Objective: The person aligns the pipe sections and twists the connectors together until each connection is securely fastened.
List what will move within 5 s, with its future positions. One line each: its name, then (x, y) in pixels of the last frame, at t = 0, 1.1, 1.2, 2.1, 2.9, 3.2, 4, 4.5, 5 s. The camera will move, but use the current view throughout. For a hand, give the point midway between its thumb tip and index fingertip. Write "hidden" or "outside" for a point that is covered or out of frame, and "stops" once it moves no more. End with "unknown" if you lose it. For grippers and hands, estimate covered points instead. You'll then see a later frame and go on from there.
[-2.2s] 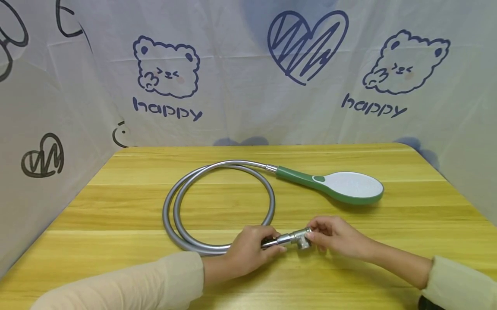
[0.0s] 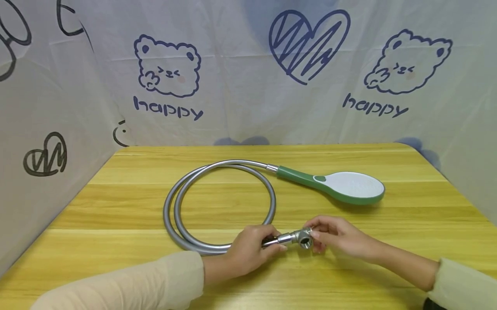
silver metal angle valve: (304, 238) (305, 240) (305, 240) (306, 242) (306, 239) (306, 240) (305, 236) (305, 229) (303, 226)
right hand: (303, 227) (302, 234) (303, 234) (301, 239) (301, 237) (301, 239) (302, 238) (302, 228) (300, 225)

